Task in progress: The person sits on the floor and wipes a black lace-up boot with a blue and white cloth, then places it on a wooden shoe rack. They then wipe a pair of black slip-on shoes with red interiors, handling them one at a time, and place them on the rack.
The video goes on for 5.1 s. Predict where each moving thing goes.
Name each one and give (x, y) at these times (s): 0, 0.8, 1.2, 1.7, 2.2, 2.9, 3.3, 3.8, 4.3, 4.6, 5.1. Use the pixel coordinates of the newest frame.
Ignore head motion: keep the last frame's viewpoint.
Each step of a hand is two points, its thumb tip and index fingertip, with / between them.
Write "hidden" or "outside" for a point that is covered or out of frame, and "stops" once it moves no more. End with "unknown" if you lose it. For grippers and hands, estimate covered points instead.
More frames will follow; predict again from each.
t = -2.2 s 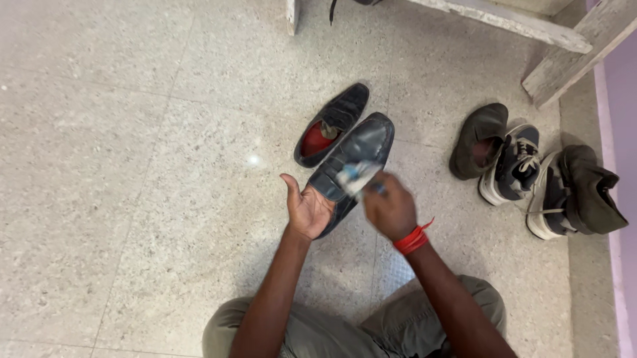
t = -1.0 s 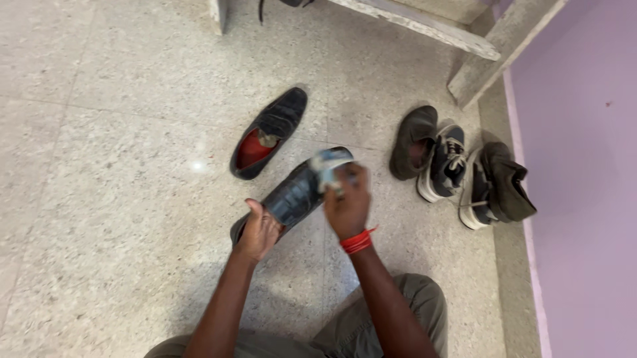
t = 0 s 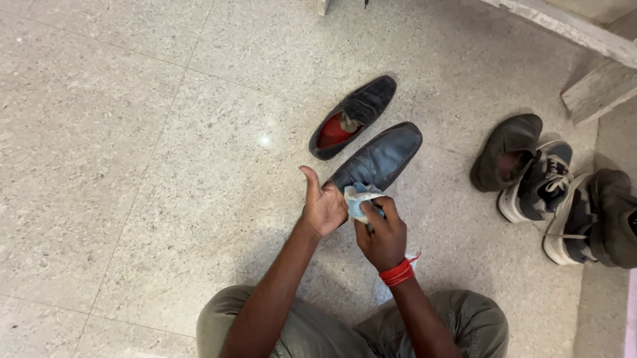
black slip-on shoe with red interior: (365, 169) (373, 169) (368, 181) (369, 178) (357, 189) (358, 189) (356, 191) (363, 182) (356, 190) (355, 186) (385, 167)
blue and white cloth: (362, 200) (379, 190) (411, 171) (453, 167) (435, 166) (428, 172) (394, 181) (332, 204) (385, 190) (374, 191) (392, 186)
left hand: (299, 168)/(367, 170) (311, 166)/(371, 171) (309, 168)/(371, 176) (364, 179)/(365, 178) (385, 207)/(379, 187) (378, 207)/(377, 188) (372, 210)/(374, 199) (366, 205)/(371, 200) (377, 216)/(376, 205) (377, 212)/(374, 194) (345, 179)/(373, 178)
right hand: (356, 208)/(360, 195) (378, 201)/(384, 185) (402, 188)/(411, 172) (443, 175)/(459, 164) (425, 180)/(436, 163) (435, 183)/(433, 170) (406, 193)/(399, 186) (349, 221)/(338, 213) (387, 204)/(389, 194) (379, 207)/(378, 198) (390, 201)/(395, 193)

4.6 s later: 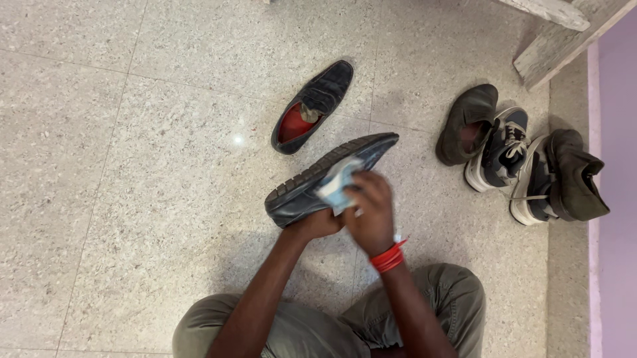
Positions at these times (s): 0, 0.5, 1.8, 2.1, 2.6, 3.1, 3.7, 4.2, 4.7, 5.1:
black slip-on shoe with red interior: (323, 181) (349, 160) (386, 164) (396, 172) (381, 170) (359, 156) (359, 155) (360, 164) (360, 171) (360, 172)
blue and white cloth: (340, 185) (358, 178) (469, 178) (488, 167) (462, 148) (396, 153) (374, 160) (368, 170) (389, 164) (387, 168)
left hand: (348, 204)/(343, 187) (310, 176)/(339, 172) (344, 192)/(347, 193) (326, 173)/(309, 152) (336, 182)/(328, 163) (340, 188)/(317, 164) (331, 182)/(316, 166) (337, 188)/(321, 170) (320, 177)/(318, 175) (322, 177)/(320, 180)
right hand: (348, 201)/(344, 191) (359, 193)/(362, 184) (452, 165)/(459, 164) (466, 163)/(480, 156) (442, 152)/(469, 140) (379, 175)/(379, 156) (357, 190)/(356, 172) (350, 201)/(352, 184) (369, 188)/(373, 173) (371, 192)/(372, 179)

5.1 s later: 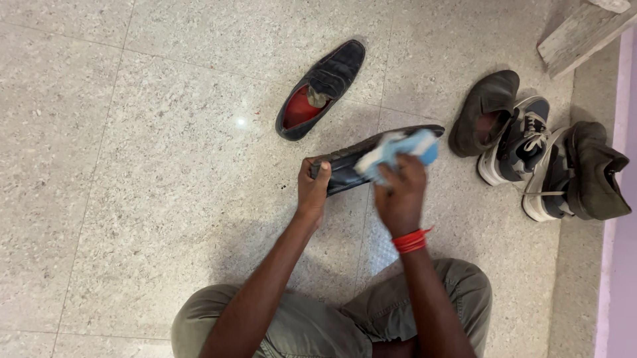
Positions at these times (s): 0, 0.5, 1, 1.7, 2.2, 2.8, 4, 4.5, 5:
black slip-on shoe with red interior: (368, 157) (363, 156) (365, 161) (366, 141) (372, 123) (353, 131) (353, 144) (348, 138) (354, 136)
blue and white cloth: (398, 153) (381, 158) (401, 150) (392, 155) (359, 165) (356, 164) (376, 187) (363, 186) (353, 183)
left hand: (329, 161)/(326, 163) (331, 165)/(321, 158) (331, 167)/(321, 158) (317, 156)/(319, 165) (330, 158)/(343, 163) (340, 161)/(344, 170) (331, 155)/(357, 168) (319, 156)/(347, 166) (330, 158)/(348, 167)
right hand: (379, 178)/(381, 164) (367, 180)/(369, 166) (404, 169)/(406, 146) (399, 171)/(400, 151) (349, 188)/(339, 180) (355, 193)/(348, 178) (369, 195)/(375, 190) (360, 198)/(364, 191) (349, 205)/(345, 194)

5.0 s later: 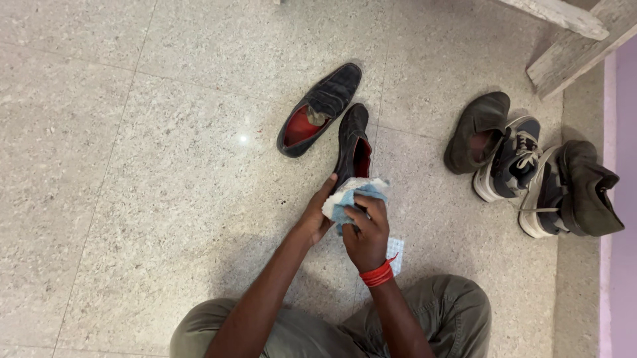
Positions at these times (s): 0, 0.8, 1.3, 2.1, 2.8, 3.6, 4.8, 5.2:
black slip-on shoe with red interior: (353, 154) (358, 174) (357, 172) (371, 161) (367, 141) (416, 103) outside outside
blue and white cloth: (352, 199) (366, 142) (367, 156) (402, 120) (363, 200) (377, 169) outside outside
left hand: (331, 175)/(349, 184) (354, 198)/(345, 195) (347, 193)/(346, 194) (332, 188)/(341, 196) (324, 174)/(344, 185) (353, 140)/(371, 159) (289, 152)/(284, 142) (298, 144)/(289, 141)
right hand: (349, 220)/(345, 209) (371, 157)/(371, 139) (354, 176)/(344, 161) (397, 138)/(404, 114) (362, 219)/(370, 193) (384, 190)/(386, 161) (418, 13)/outside (418, 9)/outside

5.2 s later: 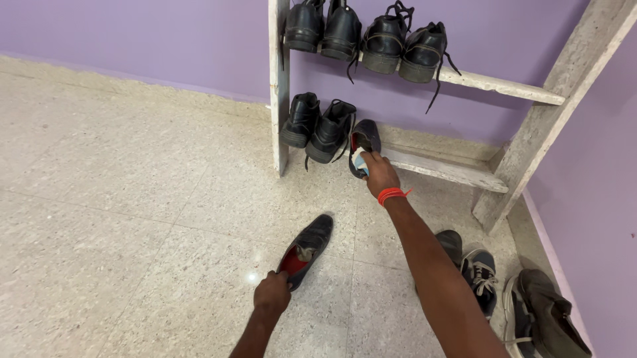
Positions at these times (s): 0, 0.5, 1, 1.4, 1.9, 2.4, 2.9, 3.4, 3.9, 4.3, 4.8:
black slip-on shoe with red interior: (364, 144) (367, 154) (343, 124) (343, 124) (343, 124) hidden hidden hidden hidden hidden hidden
black slip-on shoe with red interior: (305, 252) (308, 264) (310, 253) (320, 243) (333, 241) (334, 250) (333, 260) (332, 261) (325, 256) stops
blue and white cloth: (359, 160) (365, 152) (388, 164) (349, 259) (329, 263) (333, 261) (336, 268) (317, 289) (331, 273) (335, 273) (320, 290)
left hand: (290, 284)/(283, 282) (298, 290)/(288, 290) (301, 280)/(292, 277) (306, 278)/(299, 283) (308, 285)/(311, 275) (318, 284)/(311, 274) (314, 299)/(296, 273) (306, 302)/(295, 273) (311, 290)/(289, 270) (309, 291)/(290, 268) (309, 296)/(293, 271)
right hand: (365, 179)/(362, 155) (367, 174)/(367, 149) (382, 168)/(394, 151) (344, 263)/(353, 245) (323, 289)/(322, 280) (335, 274)/(333, 267) (344, 278)/(341, 271) (326, 300)/(321, 292) (337, 286)/(334, 278) (337, 286)/(336, 279) (327, 305)/(324, 295)

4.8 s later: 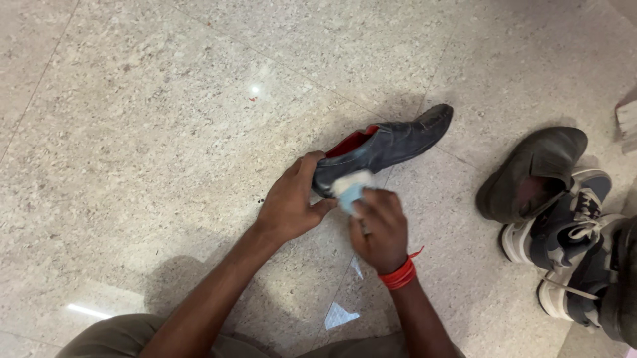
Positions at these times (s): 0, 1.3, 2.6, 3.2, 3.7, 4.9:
black slip-on shoe with red interior: (380, 149) (385, 163) (379, 154) (372, 159) stops
blue and white cloth: (352, 190) (373, 184) (382, 175) (420, 159) (411, 161) (349, 185)
left hand: (337, 203)/(324, 156) (346, 217)/(333, 172) (330, 208)/(323, 152) (323, 208)/(322, 155) stops
right hand: (356, 212)/(357, 202) (362, 199)/(375, 200) (378, 190)/(385, 183) (416, 181)/(423, 173) (403, 183)/(411, 173) (359, 203)/(361, 195)

